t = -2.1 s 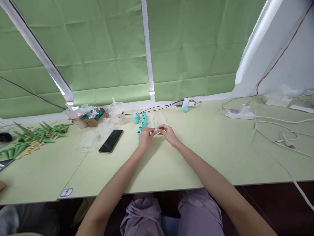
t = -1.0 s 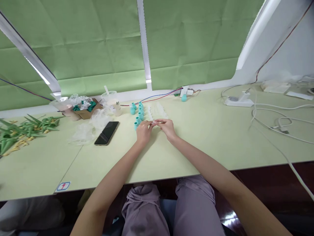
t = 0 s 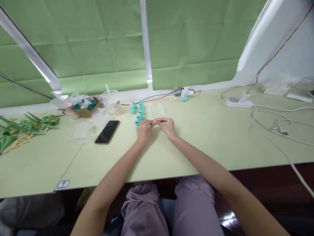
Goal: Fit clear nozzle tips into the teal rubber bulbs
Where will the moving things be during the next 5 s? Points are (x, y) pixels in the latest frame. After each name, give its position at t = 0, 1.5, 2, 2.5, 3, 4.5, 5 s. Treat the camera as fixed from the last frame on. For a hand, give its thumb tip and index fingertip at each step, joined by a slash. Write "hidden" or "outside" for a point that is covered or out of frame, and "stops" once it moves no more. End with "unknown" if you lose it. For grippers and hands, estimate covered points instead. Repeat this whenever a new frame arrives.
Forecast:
small whitish nozzle tip: (154, 122) (155, 122) (156, 120) (156, 120) (156, 119) (140, 113) (144, 115)
left hand: (154, 123)/(154, 122) (154, 123)/(153, 122) (154, 122)/(153, 121) (153, 122)/(154, 119) (152, 122)/(155, 118) (135, 114)/(137, 112) (141, 115)/(141, 115)
right hand: (155, 121)/(155, 121) (156, 120)/(157, 120) (156, 120)/(157, 117) (156, 120)/(156, 120) (157, 120)/(155, 119) (156, 114)/(152, 114) (146, 116)/(144, 111)

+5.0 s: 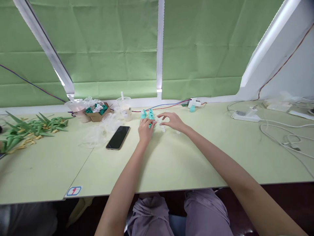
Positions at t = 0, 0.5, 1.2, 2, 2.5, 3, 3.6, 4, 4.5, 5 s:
teal rubber bulb: (143, 116) (143, 116) (143, 116) (143, 116) (143, 115) (153, 116) (167, 129) (168, 132) (167, 133) (169, 131)
small whitish nozzle tip: (155, 122) (162, 127) (165, 133) stops
left hand: (156, 122)/(155, 121) (161, 125)/(161, 125) (147, 120)/(147, 123) (143, 117)/(136, 114) (143, 117)/(141, 115) (154, 115)/(155, 116) (170, 128)/(170, 131) (171, 131)/(171, 131) (170, 132)/(169, 131) (173, 130)/(172, 129)
right hand: (160, 123)/(158, 118) (164, 129)/(164, 128) (167, 127)/(166, 126) unknown

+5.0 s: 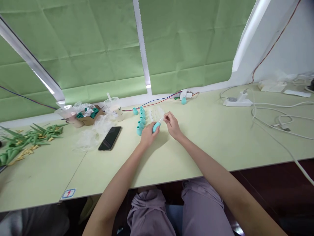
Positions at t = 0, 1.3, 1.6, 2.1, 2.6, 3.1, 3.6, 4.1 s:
teal rubber bulb: (156, 127) (123, 120) (123, 120) (125, 120) (126, 120) (126, 119) (126, 120) (127, 123)
left hand: (159, 127)/(159, 125) (125, 118)/(125, 116) (126, 118)/(126, 116) (127, 118)/(127, 117) (128, 118)/(128, 117) (128, 118)/(128, 118) (128, 119)/(128, 118) (130, 121)/(128, 119)
right hand: (164, 118)/(164, 121) (159, 117)/(158, 118) (158, 119)/(158, 120) (159, 119)/(159, 119) (156, 119)/(156, 120) (156, 118)/(155, 118) (156, 117)/(155, 117) (184, 113)/(182, 113)

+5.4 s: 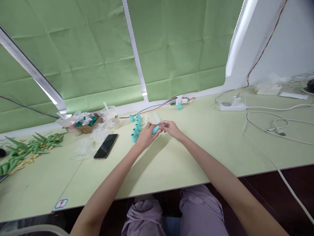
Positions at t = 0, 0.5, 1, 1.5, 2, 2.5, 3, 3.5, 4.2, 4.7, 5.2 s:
teal rubber bulb: (155, 130) (155, 128) (125, 118) (129, 123) stops
teal rubber bulb: (179, 107) (179, 107) (179, 107) (179, 107) (179, 107) (179, 107) (179, 107) (147, 122) (139, 127) (126, 128) (129, 127)
clear plastic cap: (161, 127) (164, 125) (164, 132) (165, 137) stops
small whitish nozzle tip: hidden hidden hidden hidden hidden hidden hidden (156, 119) (163, 119) (174, 119) (171, 120)
left hand: (159, 131)/(159, 127) (156, 129)/(157, 132) (129, 116)/(126, 115) (131, 121)/(129, 121) (131, 121)/(127, 119) (120, 122)/(119, 121) (121, 122)/(122, 121) (147, 121)/(147, 112) (143, 124)/(140, 123) (126, 123)/(123, 123) (130, 123)/(127, 123)
right hand: (158, 128)/(157, 126) (165, 120)/(166, 119) (162, 135)/(162, 132) (164, 139)/(160, 135) (165, 126)/(163, 121) (179, 103)/(180, 97) (179, 104)/(176, 105) (157, 119)/(156, 116) (162, 119)/(162, 118) (173, 119)/(172, 119) (169, 120)/(171, 120)

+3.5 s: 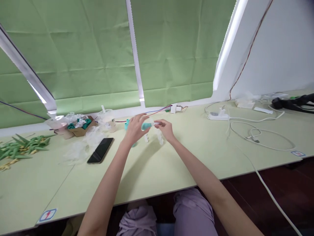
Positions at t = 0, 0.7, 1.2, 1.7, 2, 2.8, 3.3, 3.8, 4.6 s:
teal rubber bulb: (146, 127) (138, 131) (123, 132) (126, 131) stops
small whitish nozzle tip: (155, 124) (162, 124) (170, 125) (168, 126) (167, 126) (152, 134) stops
left hand: (147, 125)/(147, 117) (142, 129)/(139, 127) (123, 127)/(120, 127) (127, 127)/(124, 127) (121, 126)/(118, 124) (151, 137)/(152, 134) stops
right hand: (156, 124)/(154, 122) (160, 124)/(160, 123) (169, 125)/(168, 125) (166, 125)/(167, 126) (165, 125)/(167, 125) (151, 135)/(153, 134) (150, 133)/(150, 133) (150, 134)/(152, 134) (152, 132)/(153, 132)

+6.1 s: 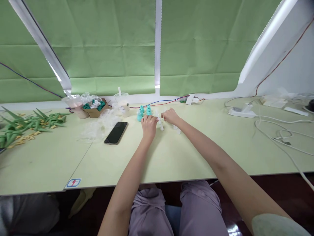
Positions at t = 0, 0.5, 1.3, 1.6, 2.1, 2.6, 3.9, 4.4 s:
teal rubber bulb: (139, 117) (139, 117) (139, 117) (139, 117) (145, 110) (163, 125) stops
small whitish nozzle tip: (158, 118) (155, 117) (165, 128) (165, 131) stops
left hand: (158, 120)/(157, 120) (156, 119)/(155, 119) (138, 115)/(138, 113) (139, 117)/(135, 114) (148, 112)/(145, 110) (167, 125)/(166, 121) stops
right hand: (165, 118)/(163, 118) (163, 117)/(159, 112) (163, 130)/(165, 130) (164, 132)/(164, 130) (180, 111)/(176, 108) (174, 119)/(170, 121) (171, 122)/(171, 123) (172, 119)/(172, 121)

